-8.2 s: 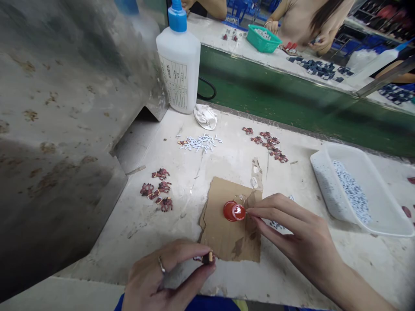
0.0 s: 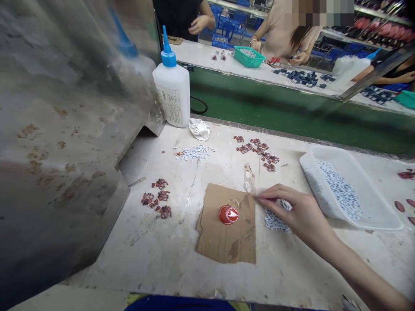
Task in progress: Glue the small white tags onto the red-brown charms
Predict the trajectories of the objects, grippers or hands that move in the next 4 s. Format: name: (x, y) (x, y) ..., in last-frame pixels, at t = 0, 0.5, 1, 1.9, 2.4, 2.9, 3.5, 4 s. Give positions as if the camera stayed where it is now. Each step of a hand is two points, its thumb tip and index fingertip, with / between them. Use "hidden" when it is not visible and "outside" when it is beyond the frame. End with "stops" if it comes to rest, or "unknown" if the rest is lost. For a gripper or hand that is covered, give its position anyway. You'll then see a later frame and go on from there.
red-brown charm: hidden hidden hidden (191, 254) (198, 255) (202, 257) (209, 253) (217, 258)
small white tag: hidden hidden hidden hidden (247, 215) (238, 217) (239, 216) (223, 253)
right hand: (261, 198)/(258, 202) (270, 194)/(265, 198) (289, 207)/(261, 201) (261, 188)/(262, 195) (251, 214)/(249, 217) (248, 218)/(237, 221) (249, 220)/(241, 223) (230, 257)/(220, 262)

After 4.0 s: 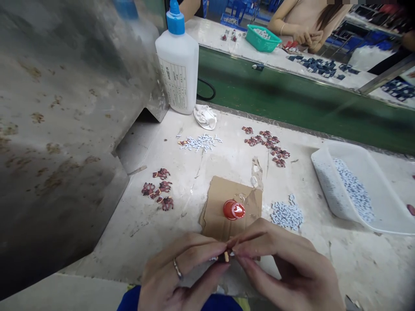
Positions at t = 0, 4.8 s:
red-brown charm: (224, 257) (258, 150)
left hand: (222, 258)/(227, 252) (219, 260)/(222, 262)
right hand: (238, 257)/(230, 264) (231, 269)/(223, 266)

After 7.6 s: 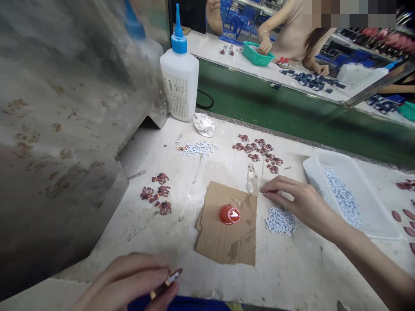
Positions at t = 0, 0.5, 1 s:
small white tag: hidden (248, 206) (240, 214)
right hand: (265, 189)/(263, 194) (255, 208)/(249, 210) (249, 216)/(239, 221)

